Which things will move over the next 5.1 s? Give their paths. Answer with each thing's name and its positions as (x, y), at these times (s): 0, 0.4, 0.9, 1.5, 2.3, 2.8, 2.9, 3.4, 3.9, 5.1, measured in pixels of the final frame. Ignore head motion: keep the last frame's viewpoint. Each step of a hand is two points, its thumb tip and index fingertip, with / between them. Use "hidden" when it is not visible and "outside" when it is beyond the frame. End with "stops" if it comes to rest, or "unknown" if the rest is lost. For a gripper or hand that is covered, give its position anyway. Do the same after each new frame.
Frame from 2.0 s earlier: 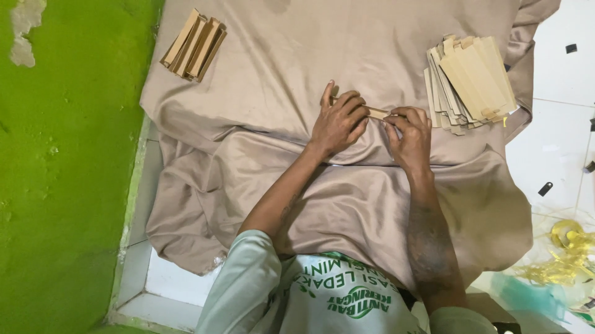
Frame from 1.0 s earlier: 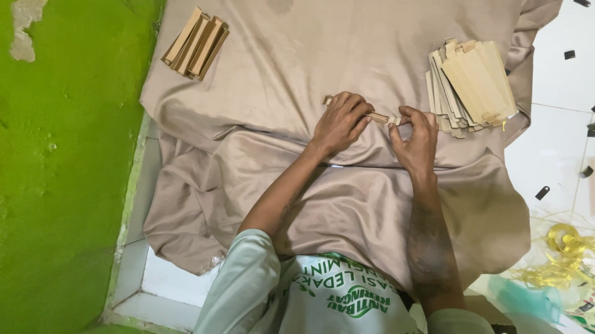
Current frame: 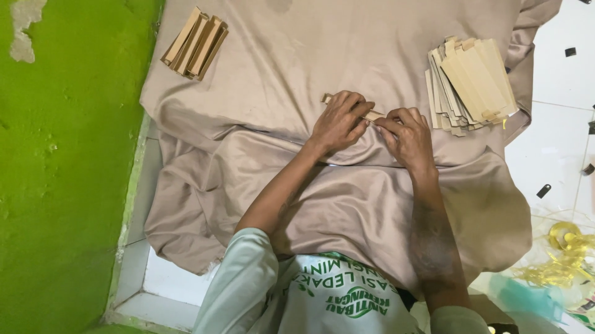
narrow folded cardboard box: (361, 110) (371, 99) (395, 98) (377, 110) (360, 110) (356, 110) (356, 110) (358, 112) (372, 116) (215, 60)
left hand: (369, 122)/(372, 110) (367, 113)/(373, 97) (374, 133)/(369, 114) (355, 111)/(358, 103) (372, 121)/(369, 111) (371, 122)/(370, 111) (372, 123)/(370, 111) (371, 123)/(369, 114) (362, 123)/(365, 112) (211, 84)/(204, 88)
right hand: (378, 129)/(378, 125) (380, 131)/(378, 127) (376, 130)/(366, 124) (404, 121)/(414, 101) (390, 126)/(382, 119) (381, 123)/(382, 116) (377, 125)/(375, 118) (377, 126)/(384, 119) (380, 127)/(385, 110) (380, 127)/(385, 113)

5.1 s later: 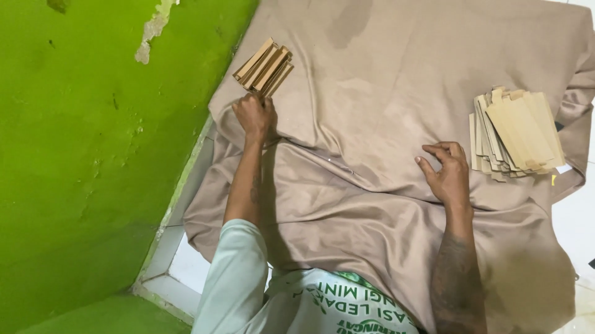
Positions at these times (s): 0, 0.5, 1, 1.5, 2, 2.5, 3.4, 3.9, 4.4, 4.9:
tan cardboard box blank: (519, 133) (519, 133) (523, 127) (453, 119) (412, 132) (410, 134) (408, 135) stops
left hand: (270, 101)/(263, 104) (328, 99)/(321, 96) (426, 208)/(460, 171) (417, 148)/(408, 127) (384, 140)/(381, 129) (385, 145)/(382, 134) (383, 144)/(382, 132) (376, 131)/(372, 127) (379, 139)/(376, 130) (379, 130)/(373, 128)
right hand: (418, 160)/(424, 148) (475, 149)/(492, 135) (509, 155)/(523, 145) (461, 145)/(456, 137) (419, 158)/(422, 150) (421, 156)/(433, 151) (424, 158)/(437, 149) (429, 157)/(441, 151) (431, 155)/(425, 151) (432, 155)/(431, 148)

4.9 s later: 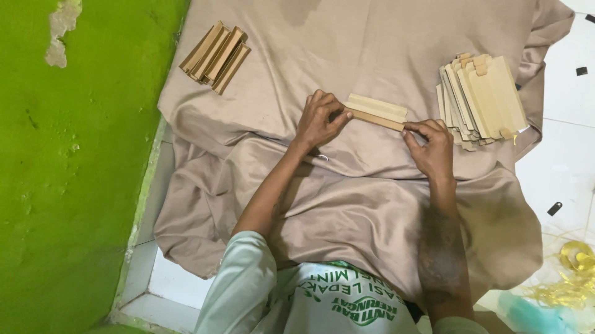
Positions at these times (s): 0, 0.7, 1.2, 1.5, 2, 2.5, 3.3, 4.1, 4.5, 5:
left hand: (350, 115)/(344, 113) (347, 114)/(347, 100) (350, 119)/(346, 112) (351, 120)/(341, 119) (352, 119)/(345, 105) (352, 120)/(342, 98) (355, 126)/(346, 95) (357, 122)/(349, 124) (352, 123)/(352, 114) (353, 128)/(352, 124)
right hand: (405, 134)/(404, 127) (399, 126)/(408, 126) (396, 135)/(407, 120) (400, 127)/(405, 130) (396, 126)/(407, 123) (396, 128)/(418, 115) (394, 129)/(418, 109) (397, 126)/(402, 129) (393, 130)/(395, 128) (394, 130)/(400, 129)

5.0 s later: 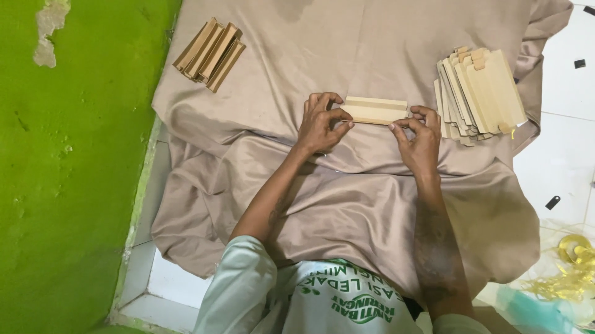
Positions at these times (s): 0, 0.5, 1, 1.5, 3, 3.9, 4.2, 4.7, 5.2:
tan cardboard box blank: (376, 110) (374, 110) (376, 113) (378, 110) (385, 118) (384, 114) (386, 114) (383, 114) (381, 114)
left hand: (350, 125)/(348, 121) (351, 117)/(341, 104) (362, 120)/(342, 103) (361, 106)/(338, 97) (355, 119)/(361, 119) (357, 121)/(363, 103) (359, 113)/(361, 102) (359, 116)/(356, 106) (364, 120)/(351, 99)
right hand: (392, 127)/(397, 125) (393, 122)/(409, 117) (381, 124)/(411, 112) (399, 121)/(409, 122) (383, 130)/(384, 128) (397, 118)/(402, 110) (407, 119)/(414, 107) (404, 124)/(417, 107) (387, 124)/(412, 111)

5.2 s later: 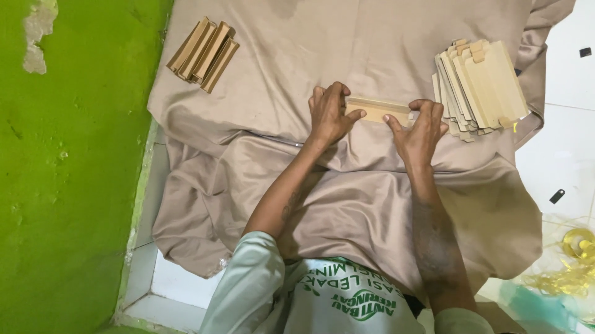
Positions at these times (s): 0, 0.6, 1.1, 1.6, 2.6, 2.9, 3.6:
left hand: (361, 117)/(348, 96) (352, 122)/(348, 96) (353, 122)/(346, 120) (359, 128)/(358, 117) (369, 117)/(346, 98) (366, 113)/(350, 96) (353, 106)/(349, 95)
right hand: (385, 121)/(410, 107) (394, 128)/(409, 103) (391, 129)/(400, 124) (379, 130)/(383, 124) (384, 120)/(413, 114) (406, 120)/(420, 112) (424, 120)/(420, 110)

